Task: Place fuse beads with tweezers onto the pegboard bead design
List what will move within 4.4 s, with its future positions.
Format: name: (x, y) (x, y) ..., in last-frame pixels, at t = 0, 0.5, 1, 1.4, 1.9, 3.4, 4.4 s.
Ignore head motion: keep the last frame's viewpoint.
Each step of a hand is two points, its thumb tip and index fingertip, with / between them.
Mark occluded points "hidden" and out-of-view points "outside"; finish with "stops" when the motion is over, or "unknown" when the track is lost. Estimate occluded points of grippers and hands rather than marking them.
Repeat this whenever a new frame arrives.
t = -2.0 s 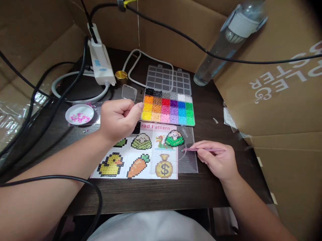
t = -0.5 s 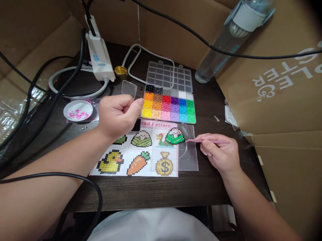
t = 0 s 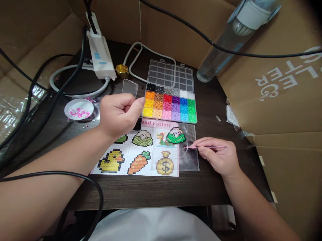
pink tweezers: (206, 147) (207, 137) (205, 138) (206, 138) (206, 138) (210, 110) (213, 110)
right hand: (197, 147)/(194, 148) (203, 138)/(199, 137) (198, 137)/(194, 136) (198, 137)/(193, 137) (197, 137)/(193, 136) (203, 108)/(200, 109) (207, 108)/(205, 109)

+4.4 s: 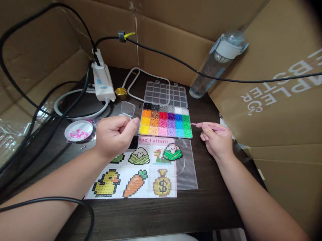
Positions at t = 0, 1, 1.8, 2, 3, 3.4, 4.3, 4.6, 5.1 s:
pink tweezers: (207, 126) (198, 146) (198, 146) (200, 142) (206, 128) (205, 128) (200, 144) stops
right hand: (201, 125)/(200, 125) (192, 148)/(190, 149) (193, 148)/(191, 149) (196, 143)/(195, 142) (199, 126)/(196, 126) (198, 126)/(196, 126) (195, 146)/(193, 147) stops

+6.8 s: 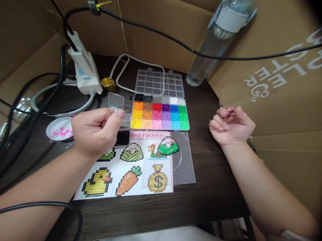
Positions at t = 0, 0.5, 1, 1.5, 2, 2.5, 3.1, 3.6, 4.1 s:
pink tweezers: (227, 112) (227, 110) (227, 107) (225, 107) (234, 113) (238, 113) (214, 114) (203, 117) (201, 120)
left hand: (123, 114)/(110, 134) (122, 114)/(109, 134) (121, 113)/(103, 134) (107, 108)/(89, 129) (100, 103)/(85, 124) (103, 105)/(88, 125) (106, 107)/(92, 128) (110, 112)/(92, 134) (111, 111)/(94, 133)
right hand: (238, 108)/(233, 111) (234, 106)/(233, 112) (234, 100)/(229, 102) (227, 105)/(228, 108) (240, 115)/(241, 112) (240, 114)/(242, 114) (205, 109)/(205, 108) (197, 115)/(193, 111) (194, 117)/(192, 111)

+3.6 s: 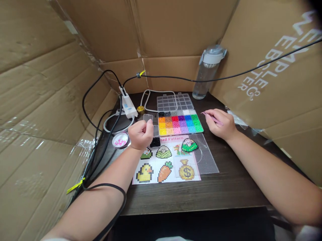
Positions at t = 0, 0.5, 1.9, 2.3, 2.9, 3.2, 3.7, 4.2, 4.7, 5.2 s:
pink tweezers: (212, 117) (211, 120) (214, 117) (215, 117) (211, 118) (211, 117) (199, 107) (199, 110) stops
right hand: (206, 117)/(203, 115) (204, 118)/(202, 115) (206, 117)/(205, 113) (208, 117)/(207, 113) (205, 119)/(205, 117) (203, 118)/(205, 116) (193, 105)/(196, 105) (193, 109)/(195, 109) stops

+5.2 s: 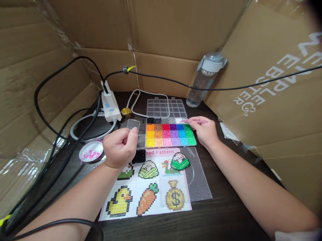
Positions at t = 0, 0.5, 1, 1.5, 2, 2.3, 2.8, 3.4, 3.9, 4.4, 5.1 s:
pink tweezers: (193, 121) (193, 121) (194, 121) (217, 128) (212, 162) (211, 162) (212, 163) (213, 162) (216, 154) (218, 152) (222, 151)
right hand: (186, 120)/(188, 120) (186, 120)/(188, 120) (185, 120)/(188, 120) (218, 127)/(221, 127) (206, 162)/(207, 162) (204, 164)/(203, 163) (204, 164)/(202, 163) (205, 163)/(207, 162) (212, 154)/(215, 154) (215, 152)/(218, 152) (220, 147)/(220, 142)

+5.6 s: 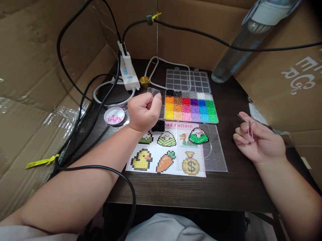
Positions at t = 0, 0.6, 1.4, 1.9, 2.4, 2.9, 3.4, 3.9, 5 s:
pink tweezers: (251, 129) (249, 121) (241, 95) (229, 97) (223, 99) (222, 94) stops
right hand: (248, 122)/(243, 114) (254, 117)/(250, 113) (234, 90)/(236, 89) (219, 96)/(218, 94) (213, 97)/(212, 98) (214, 92)/(214, 92) (213, 93)/(213, 94) stops

